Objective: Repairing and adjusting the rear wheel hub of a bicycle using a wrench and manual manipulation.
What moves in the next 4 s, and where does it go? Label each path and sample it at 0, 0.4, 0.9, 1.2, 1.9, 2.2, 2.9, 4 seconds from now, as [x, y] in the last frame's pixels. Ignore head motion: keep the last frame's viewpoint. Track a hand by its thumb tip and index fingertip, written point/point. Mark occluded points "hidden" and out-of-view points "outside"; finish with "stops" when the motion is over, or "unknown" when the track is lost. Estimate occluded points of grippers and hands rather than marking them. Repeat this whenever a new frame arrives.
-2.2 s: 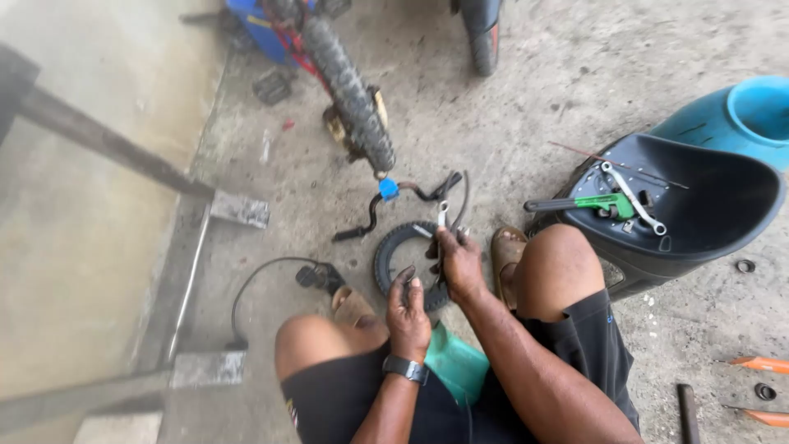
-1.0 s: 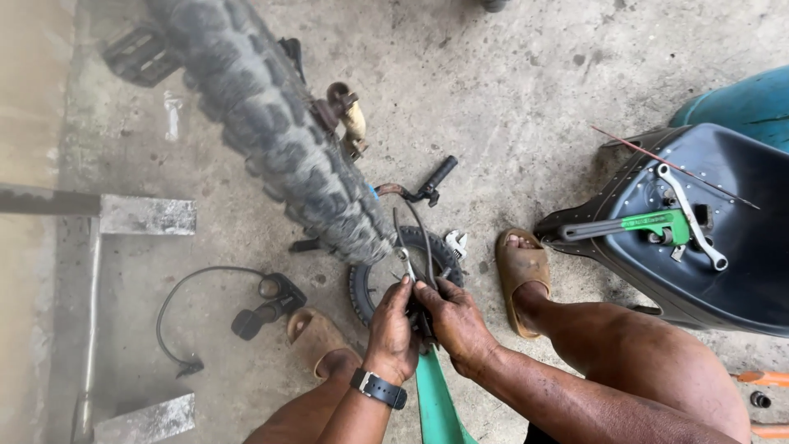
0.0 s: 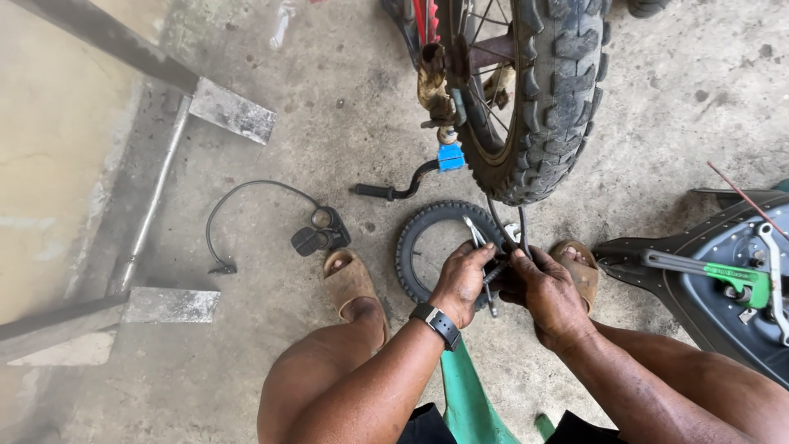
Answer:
silver combination wrench: [481, 265] [461, 263] [431, 281] [436, 281] [428, 278] [443, 282] [537, 255] [542, 82]
dark metal pliers: [510, 237] [550, 213] [634, 204] [653, 214] [694, 227] [687, 213] [497, 300] [478, 283]
thin metal tool: [496, 271] [481, 252] [442, 270] [437, 294] [441, 275] stops
left hand: [491, 246]/[492, 244] [469, 241]/[470, 244] [440, 280]/[442, 267] [440, 291]/[441, 283] [428, 295]/[429, 274] [430, 295]/[437, 279] [499, 264]/[512, 265] [503, 306]/[490, 298]
right hand: [514, 249]/[509, 244] [556, 235]/[544, 232] [652, 215]/[648, 196] [677, 208]/[653, 202] [681, 222]/[669, 200] [672, 210]/[660, 191] [518, 267]/[523, 288] [542, 103]/[532, 72]

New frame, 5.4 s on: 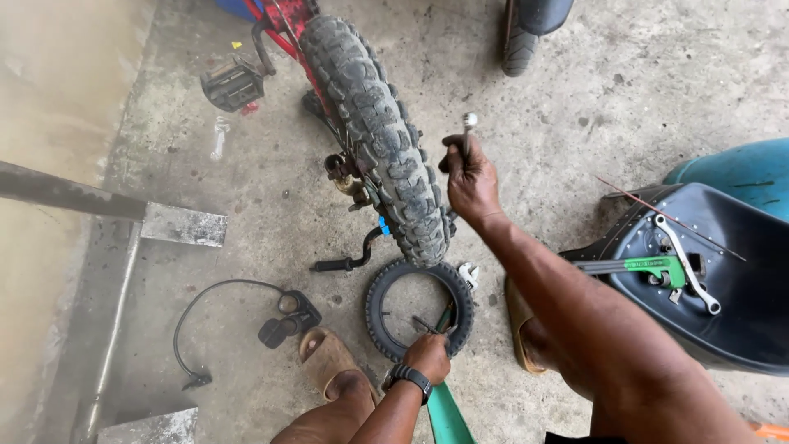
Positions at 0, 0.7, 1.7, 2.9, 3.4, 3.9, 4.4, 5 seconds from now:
silver combination wrench: [466, 146] [404, 307] [339, 216] [348, 222] [340, 201] [333, 195] [302, 224] [353, 231]
dark metal pliers: [434, 326] hidden [422, 338] hidden [430, 327] stops
knobby bicycle wheel with fork and handlebar: [380, 142] [380, 142] [380, 142] [380, 142] [380, 142] [366, 134] [306, 158] [383, 175]
left hand: [438, 356]/[443, 348] [400, 293]/[398, 275] [334, 197]/[319, 177] [338, 191]/[336, 184] [338, 207]/[364, 222] [327, 199]/[352, 223] [295, 226]/[331, 246] [352, 238]/[378, 265]
right hand: [450, 149]/[441, 146] [433, 339]/[419, 315] [423, 352]/[416, 324] [360, 251]/[349, 274] [432, 288]/[426, 285] [364, 188]/[388, 112] [332, 209]/[326, 134] [380, 212]/[404, 119]

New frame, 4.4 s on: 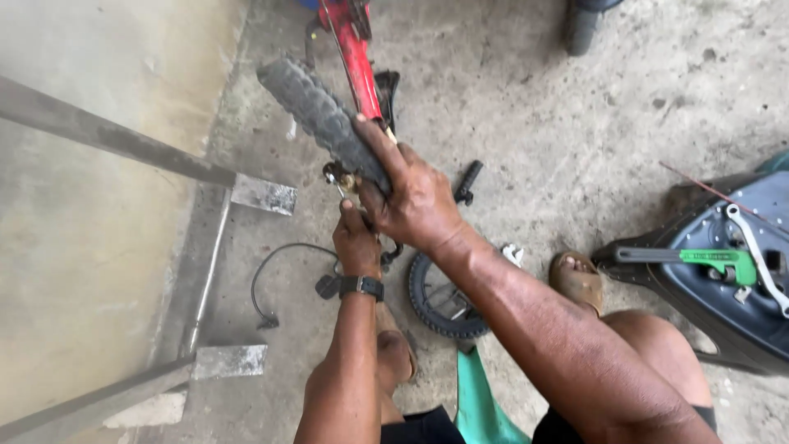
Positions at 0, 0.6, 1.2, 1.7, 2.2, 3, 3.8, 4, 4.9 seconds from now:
silver combination wrench: [345, 201] [389, 209] [396, 186] [406, 193] [398, 213] [411, 196] [417, 206] [407, 208] [366, 158]
knobby bicycle wheel with fork and handlebar: [345, 142] [405, 156] [413, 154] [431, 168] [431, 168] [442, 148] [440, 164] stops
left hand: [339, 202]/[369, 222] [387, 215]/[410, 242] [393, 198]/[416, 225] [405, 202]/[408, 199] [365, 158]/[374, 160] [365, 131]/[373, 135] [394, 276]/[394, 219] [411, 254]/[419, 229] [348, 134]/[355, 140]
right hand: [364, 187]/[360, 121] [399, 190]/[420, 109] [415, 180]/[428, 108] [458, 250]/[496, 229] [406, 230]/[393, 249] [411, 248]/[415, 247] [405, 232]/[395, 247] [421, 256]/[415, 275] [462, 158]/[456, 153]

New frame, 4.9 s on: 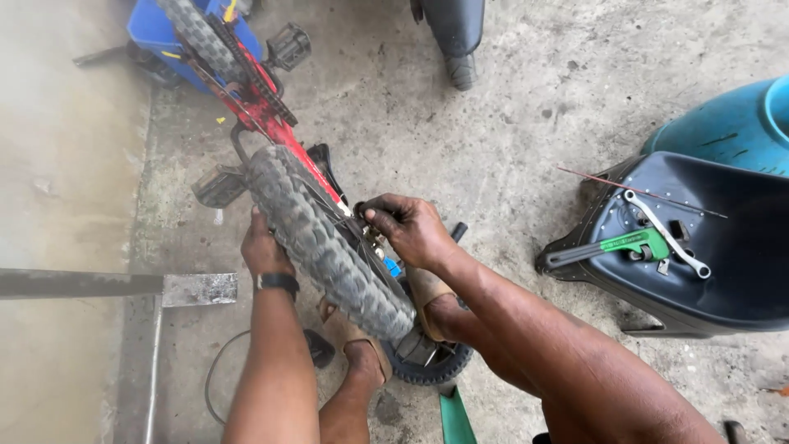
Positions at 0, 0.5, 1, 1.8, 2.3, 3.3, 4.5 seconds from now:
silver combination wrench: [286, 231] [280, 263] [333, 313] [334, 281] [325, 280] [286, 301] [336, 271]
left hand: [261, 213]/[271, 216] [259, 238]/[271, 249] [306, 297]/[323, 315] [303, 300]/[303, 289] [323, 282]/[311, 270] [315, 284]/[305, 256] [325, 275]/[345, 282]
right hand: [366, 216]/[360, 212] [367, 205]/[364, 202] [403, 264]/[404, 262] [330, 293]/[334, 299] [326, 293]/[322, 288] [245, 319]/[255, 277] [465, 279]/[457, 271]

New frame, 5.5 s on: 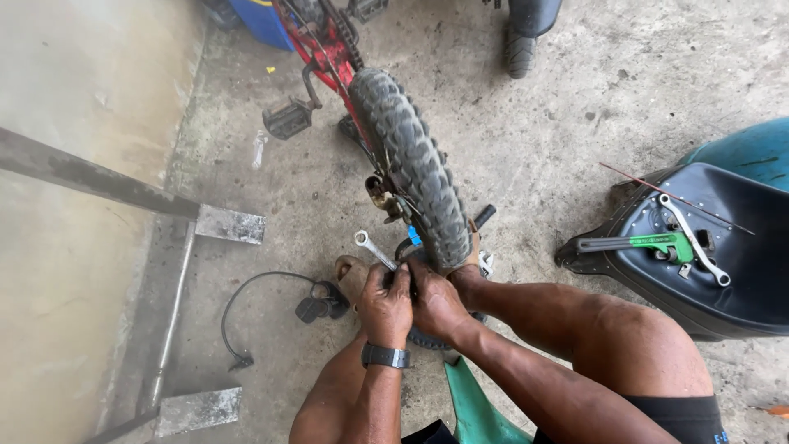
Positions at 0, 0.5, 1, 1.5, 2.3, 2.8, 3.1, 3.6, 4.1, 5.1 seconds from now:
silver combination wrench: [383, 258] [381, 236] [382, 229] [388, 244] [339, 166] [357, 198] [367, 207] [379, 231] [317, 195] [538, 342]
left hand: [405, 268]/[399, 269] [373, 217]/[361, 200] [375, 218]/[366, 197] [379, 215]/[372, 199] [345, 165]/[352, 172] [350, 188]/[344, 181] [368, 221]/[383, 222] [390, 241]/[366, 216] [297, 172]/[309, 181] [419, 332]/[425, 303]
right hand: [397, 292]/[401, 269] [380, 264]/[381, 262] [370, 261]/[376, 247] [385, 274]/[385, 271] [423, 336]/[410, 316] [457, 307]/[450, 299] [455, 304]/[448, 301] [456, 299]/[448, 294] [459, 296]/[451, 288] [516, 312]/[503, 316]

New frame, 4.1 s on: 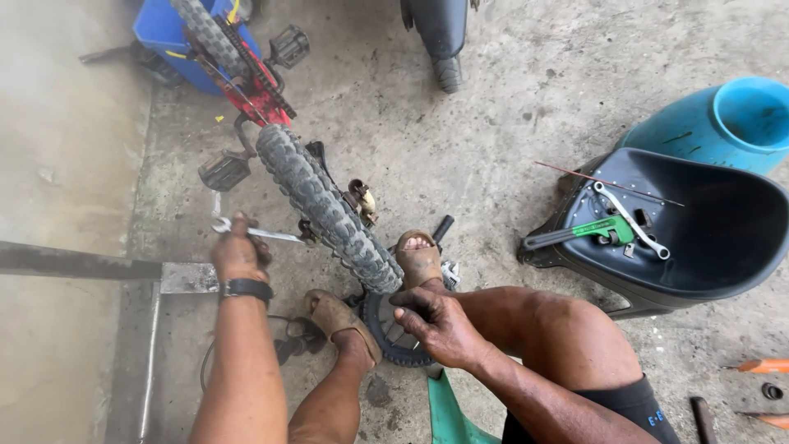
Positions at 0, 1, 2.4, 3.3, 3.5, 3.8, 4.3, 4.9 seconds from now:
silver combination wrench: [259, 232] [473, 347] [388, 215] [383, 216] [383, 216] [381, 213] [385, 216] [387, 200]
left hand: [235, 213]/[248, 220] [354, 356]/[355, 327] [296, 241]/[311, 251] [297, 236]/[315, 250] [297, 236]/[314, 251] [296, 237]/[311, 253] [295, 241]/[307, 249] [296, 239]/[310, 256]
right hand: [400, 313]/[395, 304] [449, 321]/[440, 326] [378, 201]/[382, 217] [386, 230]/[382, 215] [386, 228]/[383, 212] [381, 223]/[383, 217] [392, 230]/[396, 223] [378, 212]/[378, 195]

